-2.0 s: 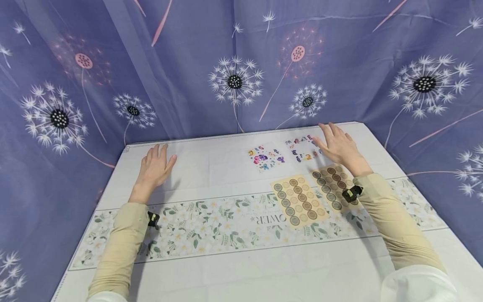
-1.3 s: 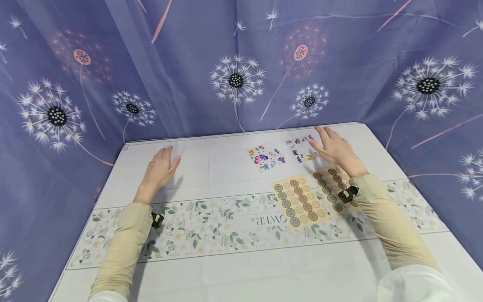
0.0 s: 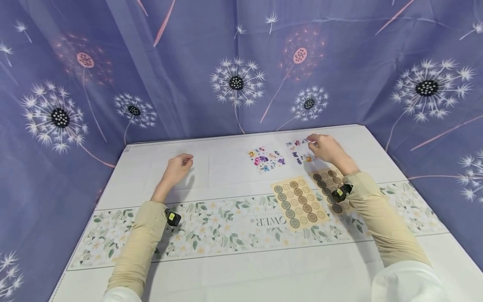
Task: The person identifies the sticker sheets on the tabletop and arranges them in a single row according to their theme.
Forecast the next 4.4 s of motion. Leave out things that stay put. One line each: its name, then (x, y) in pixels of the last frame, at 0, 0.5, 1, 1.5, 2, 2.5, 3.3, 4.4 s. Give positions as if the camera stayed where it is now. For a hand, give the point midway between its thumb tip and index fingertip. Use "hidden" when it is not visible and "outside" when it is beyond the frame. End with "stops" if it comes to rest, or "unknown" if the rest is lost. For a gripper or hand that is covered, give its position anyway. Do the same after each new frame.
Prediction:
left hand: (194, 157) (202, 157) (208, 157) (217, 158) (226, 162) (233, 163) (243, 160) (249, 160)
right hand: (311, 140) (309, 140) (306, 141) (303, 141) (300, 144) (296, 146) (292, 148) (286, 150)

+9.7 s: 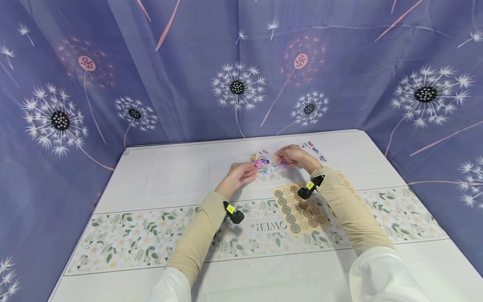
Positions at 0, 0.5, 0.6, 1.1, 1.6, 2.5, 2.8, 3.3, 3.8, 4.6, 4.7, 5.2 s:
clear sheet of colorful cartoon pony stickers: (268, 162) (266, 163) (266, 162) (266, 163) (264, 164) (260, 166) (258, 166) (257, 167) (255, 168) (252, 169) stops
left hand: (256, 164) (256, 165) (256, 165) (254, 165) (253, 165) (247, 166) (246, 167) (244, 167) (243, 168) (238, 170) (237, 170) (235, 172)
right hand: (279, 153) (278, 155) (278, 155) (280, 157) (279, 158) (276, 161) (276, 162) (275, 164) (273, 163) (269, 165) stops

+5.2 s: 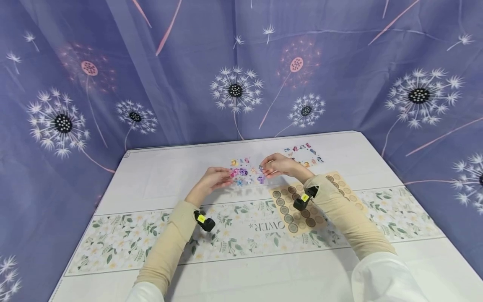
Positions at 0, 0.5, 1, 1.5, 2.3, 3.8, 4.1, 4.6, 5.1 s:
clear sheet of colorful cartoon pony stickers: (247, 172) (244, 173) (241, 174) (238, 175) (236, 177) (229, 182) (227, 183) (224, 186) (220, 188)
left hand: (234, 173) (231, 174) (228, 175) (226, 177) (223, 180) (213, 185) (211, 186) (208, 188) (203, 190)
right hand: (264, 167) (262, 169) (260, 170) (258, 170) (254, 172) (247, 178) (246, 179) (243, 181) (239, 184)

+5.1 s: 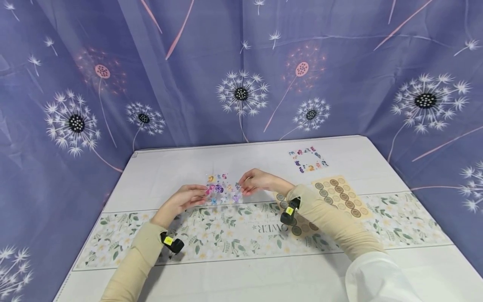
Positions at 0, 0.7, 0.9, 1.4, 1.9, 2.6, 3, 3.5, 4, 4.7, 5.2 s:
clear sheet of colorful cartoon pony stickers: (224, 189) (221, 190) (221, 190) (219, 192) (216, 194) (212, 196) (210, 199) (207, 199) (204, 201) (199, 203) (197, 205)
left hand: (208, 191) (205, 193) (205, 193) (203, 193) (199, 194) (195, 195) (192, 196) (190, 198) (187, 200) (182, 201) (181, 202)
right hand: (244, 185) (241, 188) (241, 189) (239, 190) (237, 191) (233, 193) (231, 195) (228, 196) (224, 198) (219, 199) (220, 198)

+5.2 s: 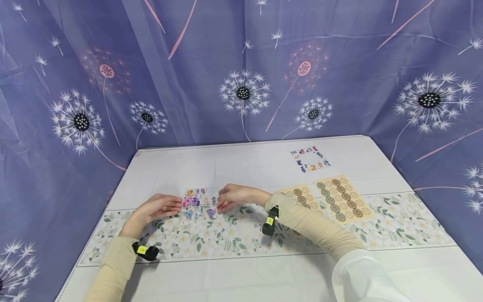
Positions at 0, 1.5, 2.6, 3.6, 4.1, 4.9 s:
left hand: (183, 201) (186, 193) (191, 188) (201, 184) (201, 184) (207, 182)
right hand: (221, 197) (224, 193) (228, 184) (237, 176) (239, 174) (248, 170)

